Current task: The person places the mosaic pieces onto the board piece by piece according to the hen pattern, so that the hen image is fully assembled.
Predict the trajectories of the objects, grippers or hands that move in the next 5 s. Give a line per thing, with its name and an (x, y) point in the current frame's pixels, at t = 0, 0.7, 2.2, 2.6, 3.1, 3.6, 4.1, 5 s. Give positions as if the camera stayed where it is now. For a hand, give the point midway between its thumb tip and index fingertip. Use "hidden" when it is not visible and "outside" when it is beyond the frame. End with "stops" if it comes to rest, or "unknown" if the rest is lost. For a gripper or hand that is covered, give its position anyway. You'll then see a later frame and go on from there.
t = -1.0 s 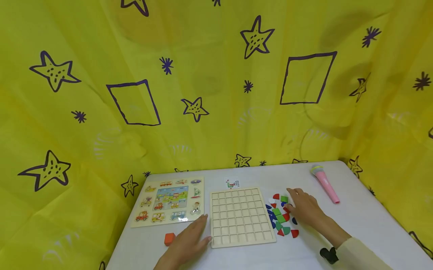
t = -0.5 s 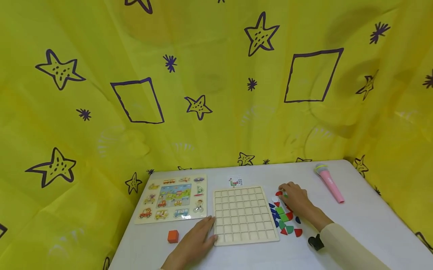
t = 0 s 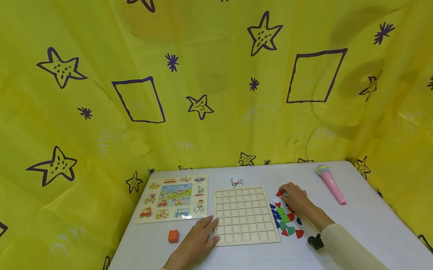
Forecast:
red quarter-circle mosaic piece: (279, 194) (265, 189) (225, 199) stops
right hand: (283, 196) (268, 191) (229, 201) (232, 201) (271, 198) (277, 201) (278, 198) (280, 195)

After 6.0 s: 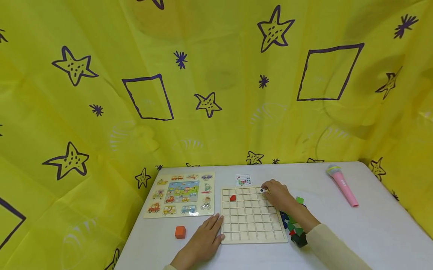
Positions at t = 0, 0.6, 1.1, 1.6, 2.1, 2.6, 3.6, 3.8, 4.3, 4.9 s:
white eye mosaic piece: (262, 190) (238, 202) (234, 203) stops
red triangle mosaic piece: (286, 205) (286, 205) (286, 205) (286, 205) (286, 205) (286, 202) (285, 197) (285, 197) (283, 195) (278, 193)
right hand: (265, 192) (240, 204) (235, 206) (235, 207) (241, 203) (277, 200) (286, 197) (288, 198) (288, 197) (284, 195)

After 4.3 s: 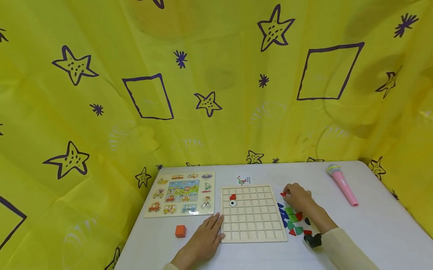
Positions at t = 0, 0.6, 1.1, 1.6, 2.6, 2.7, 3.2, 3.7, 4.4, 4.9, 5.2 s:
red triangle mosaic piece: (283, 194) (278, 193) (247, 195) (226, 202) stops
right hand: (288, 196) (284, 195) (251, 197) (231, 204) (229, 205) (229, 205) (230, 205) (215, 187) (256, 171) (300, 194) (306, 200)

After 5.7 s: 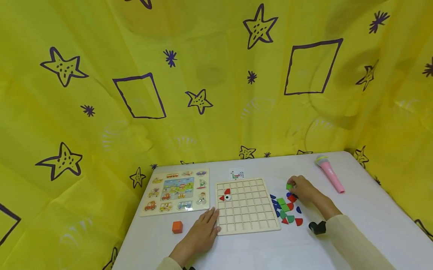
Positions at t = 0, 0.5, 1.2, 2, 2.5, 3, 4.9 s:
green square mosaic piece: (289, 187) (280, 186) (252, 189) (231, 203) (228, 204) stops
right hand: (293, 188) (284, 187) (254, 190) (233, 204) (231, 207) (231, 208) (283, 197)

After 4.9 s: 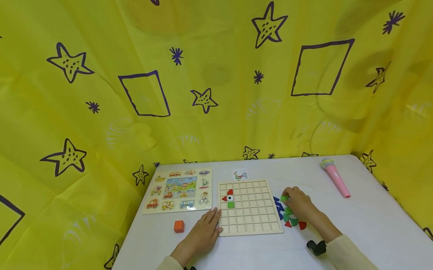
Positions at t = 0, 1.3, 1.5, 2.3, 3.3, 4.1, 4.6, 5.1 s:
green square mosaic piece: (284, 199) (241, 208) (235, 211) (232, 212) stops
right hand: (287, 200) (242, 209) (237, 213) (234, 215) (250, 213) (295, 223) stops

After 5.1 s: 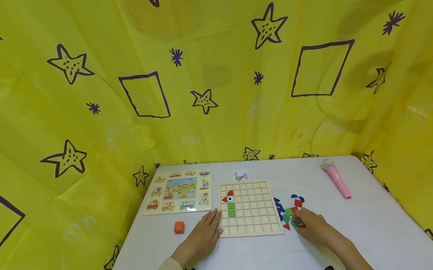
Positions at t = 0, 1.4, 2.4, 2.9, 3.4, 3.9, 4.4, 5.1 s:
dark green quarter-circle mosaic piece: (295, 224) (232, 221) stops
right hand: (297, 227) (234, 225) (236, 224) (257, 215) (298, 214) stops

